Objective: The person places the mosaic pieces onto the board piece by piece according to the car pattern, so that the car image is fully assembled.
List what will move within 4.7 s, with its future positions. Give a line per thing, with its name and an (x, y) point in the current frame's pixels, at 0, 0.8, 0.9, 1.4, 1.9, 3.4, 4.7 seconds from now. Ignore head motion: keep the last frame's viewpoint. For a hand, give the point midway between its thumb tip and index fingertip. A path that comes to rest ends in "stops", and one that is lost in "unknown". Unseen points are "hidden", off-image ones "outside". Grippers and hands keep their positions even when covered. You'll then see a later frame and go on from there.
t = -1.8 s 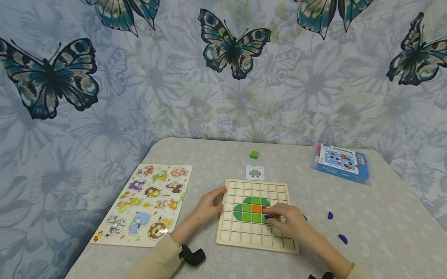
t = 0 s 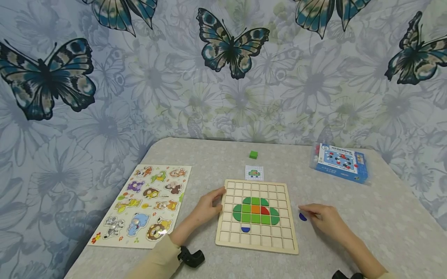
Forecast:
blue semicircle mosaic piece: (302, 217) (301, 220) (301, 219) (258, 213) (246, 224) stops
blue semicircle mosaic piece: (330, 215) (330, 215) (330, 215) (330, 215) (330, 215) (330, 215) (284, 220)
right hand: (297, 211) (295, 218) (295, 218) (254, 214) (240, 224) (319, 212) (276, 219)

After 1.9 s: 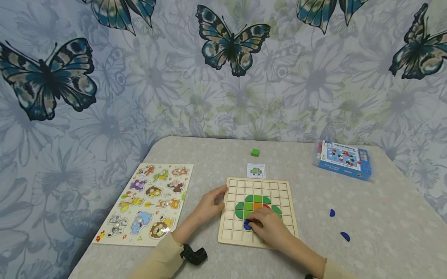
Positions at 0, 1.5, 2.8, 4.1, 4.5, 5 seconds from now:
blue semicircle mosaic piece: (332, 212) (332, 212) (286, 219) (268, 229) stops
right hand: (242, 222) (322, 210) (278, 218) (259, 229) (275, 222) (332, 230)

